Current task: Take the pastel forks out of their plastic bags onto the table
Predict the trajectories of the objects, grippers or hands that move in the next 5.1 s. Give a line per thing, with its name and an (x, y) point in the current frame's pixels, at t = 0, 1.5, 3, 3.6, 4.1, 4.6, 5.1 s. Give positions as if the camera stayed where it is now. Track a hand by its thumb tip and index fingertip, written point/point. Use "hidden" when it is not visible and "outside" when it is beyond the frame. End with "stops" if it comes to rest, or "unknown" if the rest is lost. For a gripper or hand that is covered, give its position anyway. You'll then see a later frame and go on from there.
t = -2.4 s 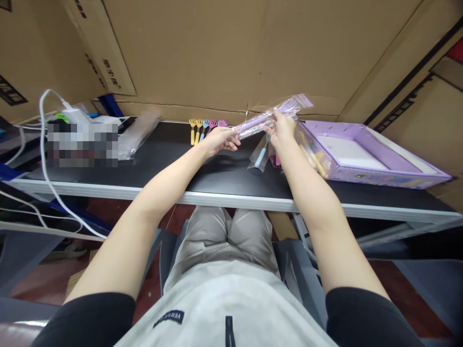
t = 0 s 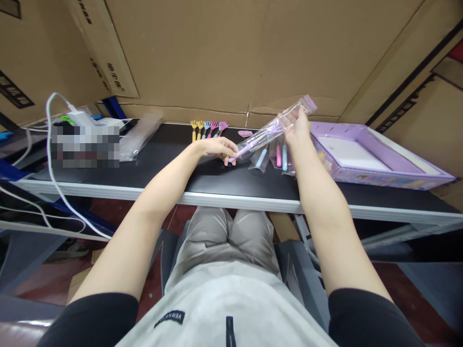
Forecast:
purple fork: (258, 142) (199, 127) hidden (191, 132) stops
clear plastic bag: (276, 128) (291, 112) (285, 109) (255, 115) (249, 119) (238, 133) (223, 152)
purple paper label: (309, 104) (313, 101) (301, 95) (277, 103) (267, 103) (257, 104) (222, 113)
left hand: (240, 160)/(238, 158) (201, 124)/(203, 130) unknown
right hand: (300, 106)/(291, 109) (298, 109)/(297, 109) (290, 101)/(288, 106) (262, 108)/(265, 113) (263, 114)/(267, 116) (244, 131)/(248, 129) (227, 144)/(232, 144)

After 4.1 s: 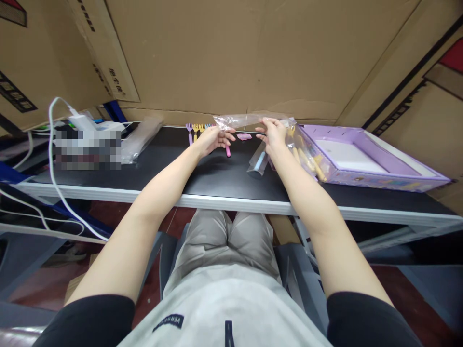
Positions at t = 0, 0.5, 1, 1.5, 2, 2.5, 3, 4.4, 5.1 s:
clear plastic bag: (247, 122) (237, 136) (222, 155) (227, 165) (217, 166) (214, 172) (215, 173) (206, 158) (230, 142)
purple paper label: (265, 107) (255, 108) (220, 117) (238, 128) (238, 132) (241, 137) stops
left hand: (226, 115)/(234, 132) (231, 124)/(230, 135) (225, 124)/(222, 126) (236, 134)/(234, 137) (234, 137)/(231, 143) (237, 141)/(234, 145) (238, 141)/(234, 146) (214, 129)/(209, 124) (243, 143)/(243, 115)
right hand: (261, 118)/(264, 120) (242, 134)/(246, 132) (225, 146)/(230, 147) (241, 129)/(242, 125) (249, 128)/(246, 127) (243, 133)/(248, 135) (245, 135)/(250, 136) (247, 129)/(248, 126) (247, 120)/(247, 123)

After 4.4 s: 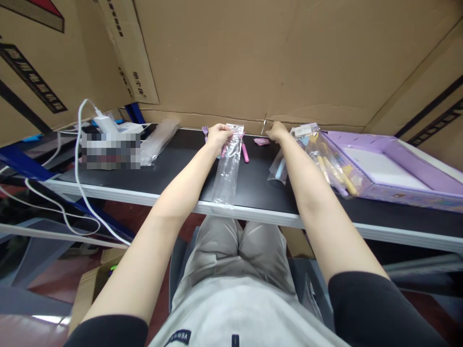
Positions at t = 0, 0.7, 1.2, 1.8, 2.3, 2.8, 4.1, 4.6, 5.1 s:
clear plastic bag: (229, 166) (257, 151) (168, 117) (161, 135) (161, 138) (163, 142) stops
light blue fork: (281, 165) (281, 165) (281, 165) (281, 165) (281, 165) (292, 163) (277, 153) (299, 137) (305, 133)
clear plastic bag: (279, 167) (279, 167) (279, 167) (279, 167) (279, 167) (289, 166) (276, 153) (299, 137) (308, 130)
pink paper label: hidden hidden hidden hidden hidden hidden hidden (320, 105) (335, 102)
left hand: (233, 134)/(228, 129) (264, 150)/(266, 121) (188, 116)/(177, 105) (176, 137)/(161, 130) (199, 116)/(182, 105) (285, 162)/(279, 156) (267, 160)/(259, 161) (265, 144)/(266, 152) (271, 144)/(265, 152)
right hand: (265, 134)/(266, 131) (269, 126)/(270, 129) (291, 124)/(289, 120) (300, 131)/(297, 122) (299, 149)/(303, 145) (292, 153)/(309, 138) (278, 146)/(278, 154) (284, 120)/(281, 128) (291, 117)/(289, 127)

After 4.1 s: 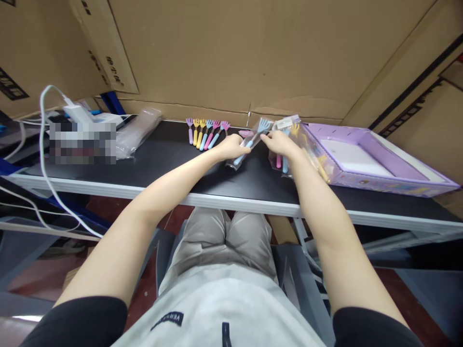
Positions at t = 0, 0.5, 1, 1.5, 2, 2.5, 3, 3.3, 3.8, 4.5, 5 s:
light blue fork: (252, 141) (269, 122) (272, 118) (274, 121) (270, 124) (252, 131) (240, 132) (220, 114) (186, 118) (182, 129) (183, 128)
clear plastic bag: (252, 141) (269, 122) (275, 115) (283, 114) (285, 118) (268, 127) (283, 123) (304, 119) (282, 125) (278, 126) (276, 127)
pink paper label: hidden (296, 94) (309, 91) (320, 91) (319, 87) (302, 108) (311, 116) hidden hidden hidden hidden
left hand: (248, 150)/(240, 151) (246, 134)/(248, 142) (251, 134)/(246, 143) (249, 140)/(246, 146) (247, 143)/(243, 147) (227, 141)/(220, 144) (213, 142)/(209, 144) (204, 130)/(203, 133) (189, 134)/(188, 138) (186, 143)/(184, 142) (193, 136)/(189, 133)
right hand: (261, 136)/(262, 145) (264, 110)/(263, 118) (270, 107)/(270, 116) (284, 104)/(278, 115) (297, 103)/(287, 114) (288, 104)/(279, 115) (319, 113)/(310, 109) (340, 111)/(332, 109) (315, 106)/(304, 105) (309, 109)/(301, 110) (307, 109)/(300, 110)

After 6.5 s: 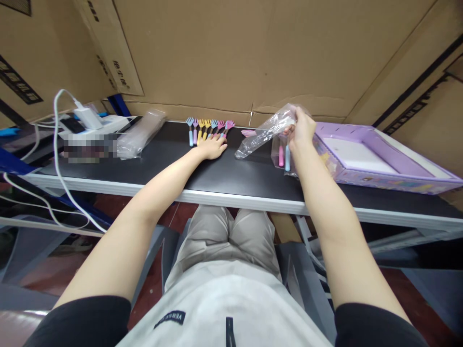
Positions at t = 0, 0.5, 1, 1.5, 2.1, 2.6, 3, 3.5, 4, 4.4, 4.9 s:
clear plastic bag: (267, 131) (255, 131) (234, 154) (236, 168) (234, 179) (234, 180) (231, 179) (226, 173) (210, 174) (206, 177) (206, 177)
pink paper label: hidden hidden (252, 118) (249, 120) (239, 129) (239, 130) (240, 135) (239, 134) (241, 138) stops
pink fork: (226, 134) (229, 125) stops
left hand: (227, 144)/(227, 142) (232, 125)/(236, 136) (240, 137)/(234, 145) (239, 136)/(238, 139) (236, 132)/(230, 135) (236, 135)/(234, 127) (237, 138)/(238, 124) (239, 142)/(238, 136) (237, 142)/(241, 137) (238, 143)/(242, 139) (238, 141)/(241, 133)
right hand: (297, 107)/(292, 106) (284, 104)/(278, 106) (243, 130)/(242, 126) (247, 128)/(250, 130) (238, 137)/(244, 137) (238, 139)/(240, 136) (246, 135)/(244, 129) (248, 136)/(246, 130) (243, 130)/(247, 134) (243, 136)/(247, 139) (245, 139)/(251, 141)

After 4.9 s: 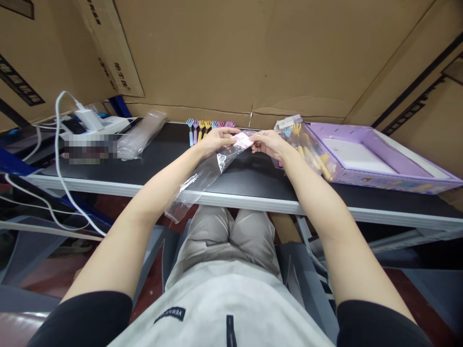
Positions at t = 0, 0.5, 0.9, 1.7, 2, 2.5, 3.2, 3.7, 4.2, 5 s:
clear plastic bag: (206, 177) (207, 171) (209, 168) (211, 164) (213, 167) (236, 143) (238, 111) (143, 127) (145, 126) (147, 132)
pink paper label: (243, 141) (252, 130) (260, 126) (249, 133) stops
left hand: (238, 142)/(242, 133) (234, 140)/(236, 132) (223, 134)/(221, 125) (220, 130)/(218, 120) (225, 129)/(221, 119) (243, 160)/(251, 126) (224, 137)/(233, 120) (168, 122)/(145, 116) (169, 136)/(147, 124) (222, 130)/(219, 113)
right hand: (245, 139)/(251, 142) (257, 131)/(260, 132) (265, 127)/(264, 126) (247, 117)/(248, 118) (231, 121)/(239, 120) (269, 112)/(272, 115) (287, 109)/(282, 114) (277, 117)/(277, 118) (279, 114)/(281, 116) (283, 144)/(293, 132)

